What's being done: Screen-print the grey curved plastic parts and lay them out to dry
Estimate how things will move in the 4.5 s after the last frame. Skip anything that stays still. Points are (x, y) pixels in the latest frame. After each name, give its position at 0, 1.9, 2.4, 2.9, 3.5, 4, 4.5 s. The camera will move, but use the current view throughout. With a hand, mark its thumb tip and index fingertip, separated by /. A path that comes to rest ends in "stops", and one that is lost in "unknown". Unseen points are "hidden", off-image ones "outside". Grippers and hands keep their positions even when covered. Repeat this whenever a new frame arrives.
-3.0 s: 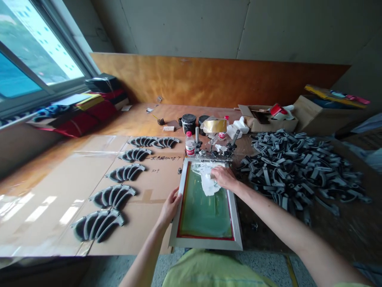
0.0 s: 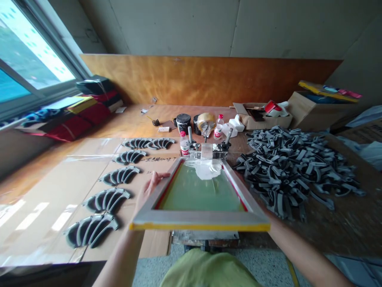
screen-printing frame with green mesh: (201, 191) (204, 155) (184, 147) (184, 147) (201, 146) (203, 169) (204, 192)
grey curved plastic part: hidden (212, 184) (187, 206) (176, 207) (147, 209) stops
grey curved plastic part: hidden hidden hidden (253, 176) (208, 186) hidden hidden
left hand: (161, 175)/(167, 178) (162, 155)/(167, 159) (188, 201)/(194, 209) unknown
right hand: (226, 176)/(222, 174) (225, 173)/(225, 171) (206, 203)/(203, 202) (255, 180)/(253, 178) (214, 189)/(206, 186) (211, 192)/(206, 189) (235, 172)/(229, 167)

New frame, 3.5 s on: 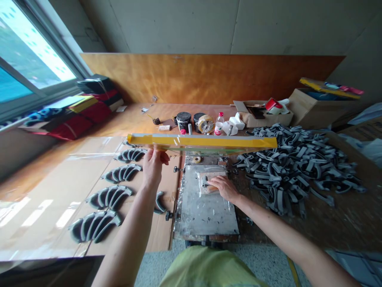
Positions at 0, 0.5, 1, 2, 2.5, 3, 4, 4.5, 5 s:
screen-printing frame with green mesh: (202, 143) (203, 166) (204, 189) (202, 200) (202, 201) (206, 146) (219, 142) (222, 141) (204, 192)
small ink squeegee: (205, 145) (205, 145) (205, 145) (206, 173) (206, 154) hidden hidden hidden (208, 150)
grey curved plastic part: (208, 183) hidden hidden hidden hidden (213, 181) (144, 210) stops
grey curved plastic part: hidden hidden hidden hidden hidden hidden (258, 167) (208, 183) hidden
right hand: (214, 186)/(207, 183) (211, 189)/(207, 186) (235, 169)/(230, 164) (214, 176)/(210, 180) (208, 159)/(203, 146) (218, 183)/(217, 176) (256, 156)/(256, 160) (215, 184)/(209, 182) (231, 168)/(225, 163)

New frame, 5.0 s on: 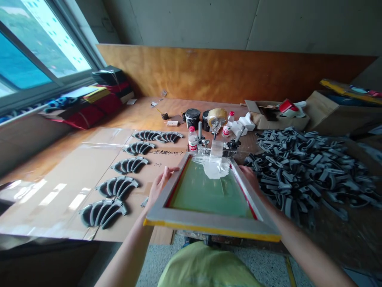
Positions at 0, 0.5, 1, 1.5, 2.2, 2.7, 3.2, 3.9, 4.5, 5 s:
screen-printing frame with green mesh: (210, 191) (206, 199) (206, 199) (208, 200) (213, 144) (213, 144) (213, 144) (214, 194) (206, 199) (207, 199)
small ink squeegee: (217, 150) (214, 169) (213, 180) (217, 151) (217, 151) (217, 151) (217, 151) (217, 151) (215, 176) (214, 181)
grey curved plastic part: hidden hidden hidden hidden (208, 184) (142, 218) (146, 211) stops
grey curved plastic part: hidden hidden hidden hidden hidden (268, 174) (241, 175) hidden hidden hidden
left hand: (172, 172)/(179, 176) (183, 189)/(181, 183) (183, 189)/(181, 185) (176, 175)/(181, 173) (199, 187)/(203, 192) (143, 211)/(146, 221) (159, 181)/(160, 186) (172, 172)/(178, 173) (181, 191)/(180, 187) (181, 190)/(181, 187)
right hand: (239, 170)/(233, 165) (219, 172)/(216, 174) (220, 182)/(215, 184) (222, 152)/(218, 137) (211, 193)/(211, 192) (267, 178)/(265, 175) (244, 178)/(241, 172) unknown

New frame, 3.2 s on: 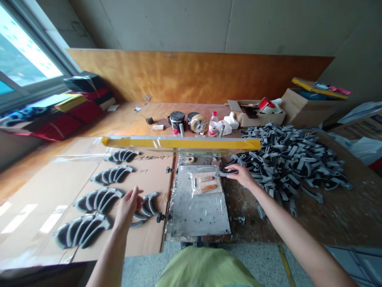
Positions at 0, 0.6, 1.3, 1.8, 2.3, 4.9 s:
screen-printing frame with green mesh: (184, 145) (188, 194) (190, 200) (190, 201) (187, 202) (191, 147)
small ink squeegee: (199, 152) (199, 152) (199, 176) (198, 182) (201, 154) (203, 144)
left hand: (141, 188)/(144, 193) (151, 177)/(160, 177) (166, 195)/(167, 191) (166, 195)/(167, 192) (157, 186)/(162, 183) (156, 173)/(149, 172)

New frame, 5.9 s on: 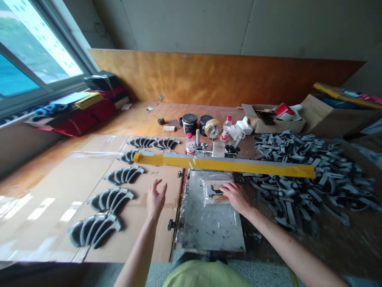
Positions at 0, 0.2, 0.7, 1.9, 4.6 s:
screen-printing frame with green mesh: (221, 165) (221, 165) (215, 214) (207, 213) (215, 212)
small ink squeegee: (218, 149) (218, 149) (218, 149) (213, 189) (217, 160)
left hand: (165, 183)/(163, 180) (163, 173)/(162, 170) (170, 185)/(175, 186) (180, 203)/(179, 197) (167, 182)/(174, 183)
right hand: (226, 193)/(219, 189) (217, 195)/(208, 185) (235, 176)/(232, 175) (219, 190)/(213, 192) (238, 183)/(231, 182)

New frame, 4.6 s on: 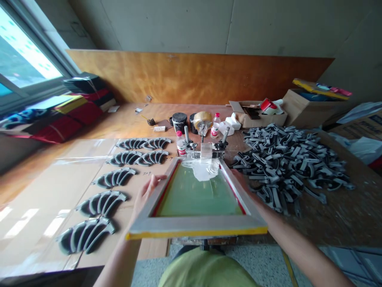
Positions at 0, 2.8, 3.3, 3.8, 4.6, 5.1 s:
screen-printing frame with green mesh: (199, 195) (195, 151) (195, 151) (198, 205) stops
small ink squeegee: (206, 151) (206, 151) (206, 151) (206, 151) (211, 182) (205, 168)
grey curved plastic part: hidden (250, 184) (204, 185) hidden hidden hidden
left hand: (156, 177)/(164, 179) (145, 214)/(146, 229) (147, 161)/(155, 164) (164, 197)/(167, 191) (172, 202)/(171, 197) (171, 202)/(170, 195)
right hand: (227, 174)/(221, 174) (255, 189)/(249, 187) (208, 188)/(205, 188) (223, 162)/(221, 152) (216, 184)/(211, 188) (206, 174)/(200, 167)

